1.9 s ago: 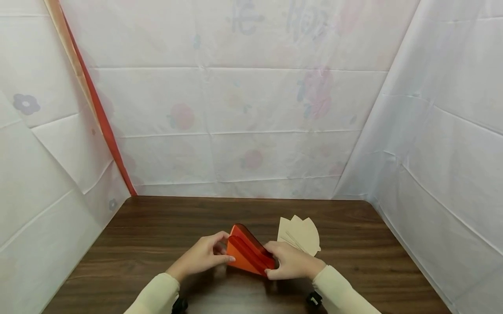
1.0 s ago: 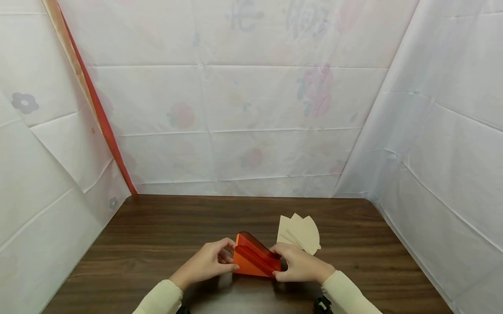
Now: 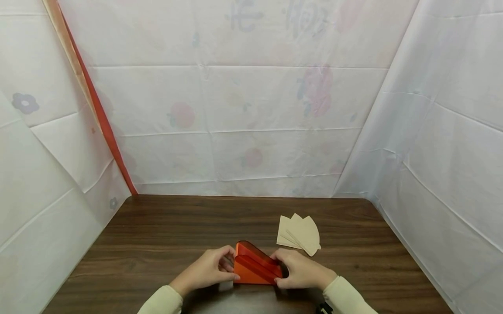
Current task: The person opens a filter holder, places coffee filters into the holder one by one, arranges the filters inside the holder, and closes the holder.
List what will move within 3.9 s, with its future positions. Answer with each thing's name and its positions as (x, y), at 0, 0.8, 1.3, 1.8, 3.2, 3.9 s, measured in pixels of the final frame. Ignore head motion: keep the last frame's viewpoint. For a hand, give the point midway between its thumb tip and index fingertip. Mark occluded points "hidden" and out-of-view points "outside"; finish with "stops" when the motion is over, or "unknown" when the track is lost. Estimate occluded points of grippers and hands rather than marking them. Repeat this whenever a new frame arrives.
right hand: (266, 274) (266, 275) (265, 275) (264, 275) (245, 260) (235, 257)

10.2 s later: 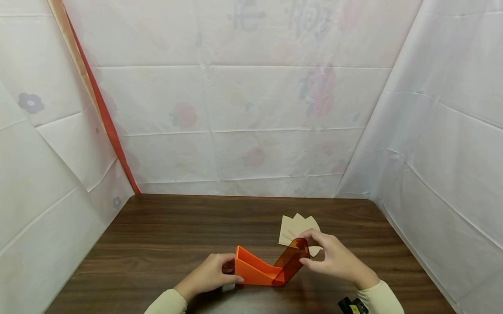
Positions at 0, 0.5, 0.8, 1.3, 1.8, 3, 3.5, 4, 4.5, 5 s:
right hand: (292, 253) (299, 254) (302, 255) (306, 257) (308, 259) (310, 260) (309, 260) (313, 251) (315, 237) (313, 233)

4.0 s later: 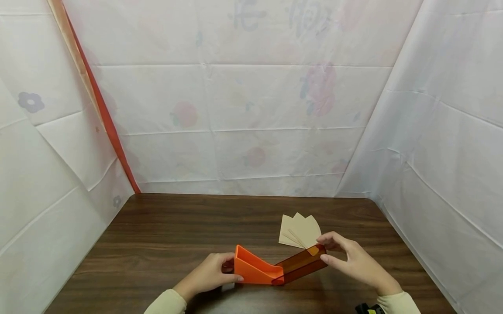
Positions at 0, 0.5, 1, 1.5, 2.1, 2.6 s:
right hand: (313, 250) (315, 236) (314, 232) (312, 232) stops

